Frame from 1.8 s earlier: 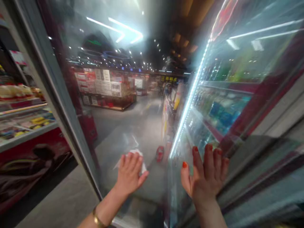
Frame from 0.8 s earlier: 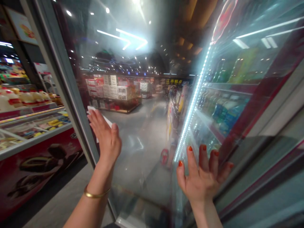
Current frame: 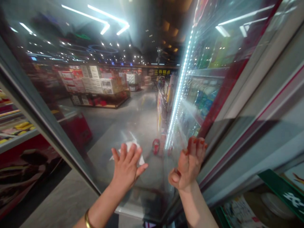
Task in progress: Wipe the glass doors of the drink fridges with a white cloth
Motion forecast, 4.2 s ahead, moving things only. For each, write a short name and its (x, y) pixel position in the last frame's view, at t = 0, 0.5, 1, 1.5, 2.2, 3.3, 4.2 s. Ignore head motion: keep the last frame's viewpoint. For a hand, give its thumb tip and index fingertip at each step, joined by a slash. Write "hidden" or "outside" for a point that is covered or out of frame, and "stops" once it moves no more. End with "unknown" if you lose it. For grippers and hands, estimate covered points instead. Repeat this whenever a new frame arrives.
white cloth: (130, 154) (99, 146) (75, 140) (93, 142) (83, 148) (127, 145) (124, 130)
glass fridge door: (133, 101) (128, 101) (123, 102) (122, 107) (122, 102) (129, 101) (136, 102)
left hand: (148, 161)/(144, 147) (121, 151)/(107, 138) (96, 148)/(65, 141) (112, 149)/(86, 138) (107, 151)/(79, 140) (138, 162)/(128, 137) (140, 146)/(124, 126)
right hand: (175, 173)/(182, 146) (170, 159)/(179, 145) (155, 142)/(160, 130) (155, 145)/(163, 132) (150, 147)/(158, 133) (154, 146)/(158, 132) (163, 145)/(165, 132)

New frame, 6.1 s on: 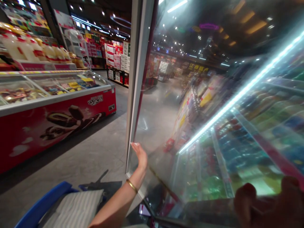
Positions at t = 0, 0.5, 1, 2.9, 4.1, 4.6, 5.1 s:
white cloth: (135, 146) (151, 145) (205, 154) (238, 196) (220, 138) (216, 175) (188, 171)
glass fridge door: hidden (212, 113) (215, 102) (277, 118) (218, 98) (230, 103) (228, 105)
left hand: (152, 148)/(140, 140) (163, 153)/(151, 142) (205, 161)/(208, 141) (224, 195)/(269, 209) (209, 155)/(228, 129) (203, 175)/(222, 163) (191, 176)/(203, 164)

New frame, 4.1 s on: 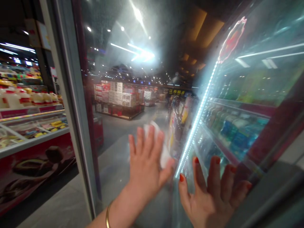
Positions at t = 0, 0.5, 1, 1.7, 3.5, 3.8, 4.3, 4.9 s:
white cloth: (157, 143) (166, 172) (152, 177) (126, 144) (191, 148) (139, 173) (114, 176) (140, 178)
glass fridge door: (157, 120) (160, 122) (160, 124) (158, 120) (166, 119) (162, 126) (152, 124) (157, 119)
left hand: (159, 157)/(150, 137) (165, 178)/(161, 159) (161, 184)/(156, 165) (142, 151)/(131, 134) (200, 176)/(218, 157) (146, 176)/(141, 162) (131, 179)/(118, 166) (149, 186)/(143, 170)
right hand: (182, 172)/(197, 160) (186, 183)/(195, 162) (186, 186)/(193, 162) (201, 184)/(214, 175) outside (183, 185)/(202, 175) (170, 174)/(183, 162) (174, 169)/(185, 155)

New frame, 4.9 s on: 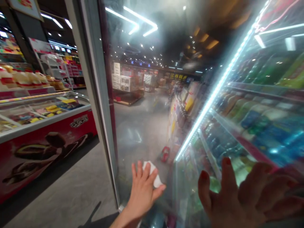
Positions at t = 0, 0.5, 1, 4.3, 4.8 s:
white cloth: (152, 174) (179, 145) outside (175, 157) (174, 151)
glass fridge door: (176, 108) (188, 105) (194, 104) hidden hidden
left hand: (161, 180)/(157, 167) (200, 187)/(184, 144) (151, 135)/(148, 118) unknown
right hand: (199, 170)/(227, 160) (207, 178)/(229, 172) (226, 161)/(283, 154) (165, 160)/(172, 149) (166, 155)/(169, 143)

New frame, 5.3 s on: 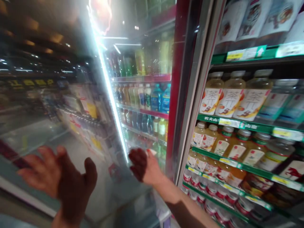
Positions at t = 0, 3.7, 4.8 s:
white cloth: (148, 155) (160, 152) (150, 128)
glass fridge door: (100, 111) hidden (105, 104)
right hand: (132, 163)/(125, 152) (151, 152)/(163, 147) (136, 136)/(138, 122)

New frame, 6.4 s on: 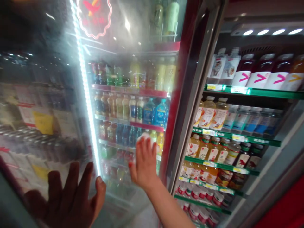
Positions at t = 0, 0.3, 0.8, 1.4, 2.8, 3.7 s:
white cloth: (144, 141) (175, 131) (155, 111) (96, 171) (162, 156) (142, 165)
glass fridge door: (105, 120) (105, 120) (110, 120) (120, 117) hidden hidden
left hand: (101, 179)/(91, 166) (102, 173)/(92, 164) (92, 184)/(69, 184) (96, 193)/(62, 197) unknown
right hand: (134, 159)/(138, 143) (161, 139)/(172, 127) (132, 131)/(134, 113) (90, 189)/(62, 198) (148, 165)/(155, 153) (136, 174)/(140, 160)

